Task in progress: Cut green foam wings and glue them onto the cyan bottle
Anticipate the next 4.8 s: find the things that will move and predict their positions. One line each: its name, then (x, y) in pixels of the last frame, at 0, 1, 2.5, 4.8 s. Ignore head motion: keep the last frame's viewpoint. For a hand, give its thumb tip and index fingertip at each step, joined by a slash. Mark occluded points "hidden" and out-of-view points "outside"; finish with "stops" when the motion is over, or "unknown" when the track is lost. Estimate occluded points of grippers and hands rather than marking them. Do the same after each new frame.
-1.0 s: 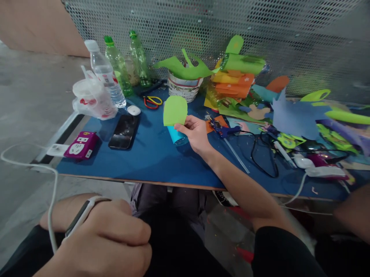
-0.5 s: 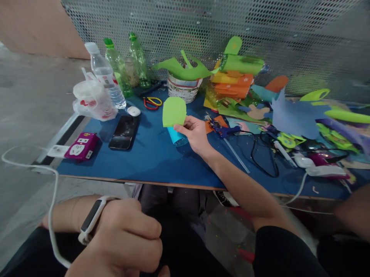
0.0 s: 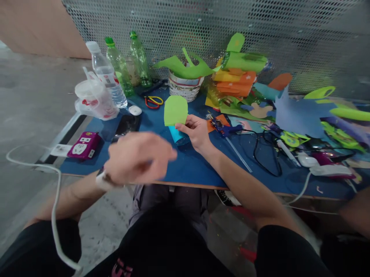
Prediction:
cyan-wrapped plastic bottle: (177, 134) (177, 134) (177, 134) (169, 109)
green foam wing: (176, 111) (177, 111) (153, 123) (155, 135)
blue and orange hot glue gun: (223, 129) (223, 129) (225, 129) (213, 114)
left hand: (168, 159)/(163, 168) (173, 117)/(170, 131) (160, 121)/(149, 124) (162, 105)/(175, 110)
right hand: (172, 126)/(180, 125) (175, 122)/(181, 123) (231, 130)/(226, 126) (206, 121)/(201, 121)

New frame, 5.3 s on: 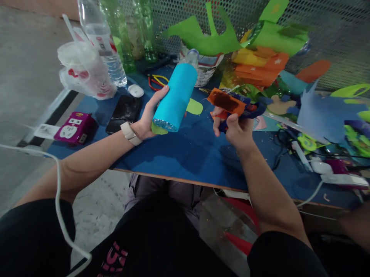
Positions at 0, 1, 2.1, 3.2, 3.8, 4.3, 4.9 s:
cyan-wrapped plastic bottle: (177, 94) (183, 94) (183, 94) (185, 97) (185, 98) (183, 97) (178, 91)
left hand: (170, 82)/(185, 92) (176, 94)/(187, 100) (176, 93)/(187, 99) (179, 92)/(189, 102) (179, 90)/(189, 104) (176, 95)/(189, 102) (171, 89)/(180, 97)
right hand: (231, 114)/(217, 113) (226, 117)/(216, 121) (226, 113)/(220, 124) (231, 107)/(223, 119) (234, 108)/(218, 118) (228, 110)/(216, 117) (243, 119)/(248, 108)

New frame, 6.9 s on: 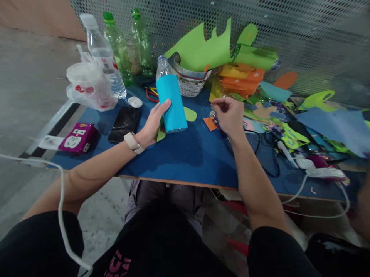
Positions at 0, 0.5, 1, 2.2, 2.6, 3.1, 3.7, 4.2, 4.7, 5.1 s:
cyan-wrapped plastic bottle: (171, 98) (160, 94) hidden (181, 101) (180, 100) (185, 104) (184, 104) (188, 109) stops
green foam wing: (161, 133) (161, 126) (170, 127) hidden (199, 120) (201, 128) (202, 127) (202, 127) (203, 125) (203, 124)
left hand: (171, 94)/(175, 103) (158, 87)/(170, 101) unknown
right hand: (212, 103)/(211, 104) (171, 130)/(178, 130) (178, 126)/(179, 128) unknown

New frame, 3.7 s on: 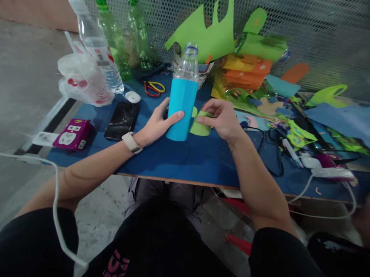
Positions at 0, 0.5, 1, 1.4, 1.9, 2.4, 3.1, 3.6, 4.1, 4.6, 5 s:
cyan-wrapped plastic bottle: (183, 99) (187, 104) (187, 104) (187, 104) (185, 105) (173, 107) (175, 112) (176, 110) (175, 105) (180, 110) (179, 108)
green foam wing: (202, 124) (202, 124) (203, 122) (203, 121) (205, 118) (201, 89) (191, 85) (203, 91) (202, 90) (208, 106) (209, 109)
left hand: (184, 111)/(184, 102) (190, 116)/(188, 108) (190, 117)/(187, 109) (190, 117)/(188, 107) (188, 114)/(186, 106) (171, 93)/(186, 100) (173, 97)/(191, 105) (173, 91)/(186, 103) (170, 90)/(184, 106) (174, 96)/(186, 112) (173, 98)/(187, 108)
right hand: (192, 123)/(203, 113) (192, 120)/(202, 114) (191, 116)/(201, 113) (191, 115)/(201, 112) (197, 110)/(202, 109) (193, 134)/(184, 106) (177, 141)/(174, 111) (182, 150)/(175, 114) (174, 158)/(167, 127) (188, 142)/(182, 116) (185, 144)/(181, 120)

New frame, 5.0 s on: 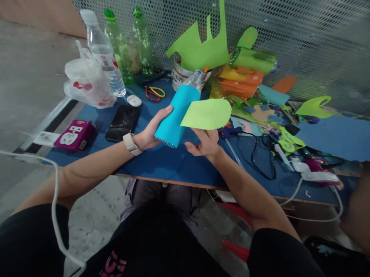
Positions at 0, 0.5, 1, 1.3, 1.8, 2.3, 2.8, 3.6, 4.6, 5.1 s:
cyan-wrapped plastic bottle: (179, 112) (170, 103) (173, 100) (171, 98) (168, 90) (169, 90) (169, 92) (175, 131) (176, 134) (176, 134)
green foam wing: (207, 114) (195, 100) (196, 108) (194, 104) (193, 95) (195, 95) (194, 96) (190, 141) stops
left hand: (174, 103)/(186, 113) (172, 98)/(175, 107) (174, 101)/(174, 104) (176, 103)/(172, 101) (178, 106)/(170, 93) (178, 106)/(174, 94) (175, 109)/(172, 98) (181, 119)/(178, 114) (186, 121)/(184, 105) (183, 123)/(190, 108)
right hand: (184, 146)/(180, 124) (189, 132)/(181, 131) (215, 117)/(205, 128) (230, 101)/(221, 104) (230, 96)/(227, 97) (231, 95)/(228, 91) (233, 94)/(232, 96) (205, 109)/(204, 111) (187, 119)/(187, 118) (182, 121)/(183, 127)

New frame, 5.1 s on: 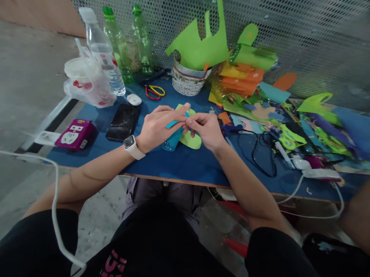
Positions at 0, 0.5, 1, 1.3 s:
left hand: (184, 121)/(191, 105) (184, 120)/(189, 89) (186, 123)/(194, 101) (210, 132)/(221, 112)
right hand: (183, 119)/(183, 125) (297, 105)/(288, 99) (260, 115)/(262, 117) (238, 141)/(253, 138)

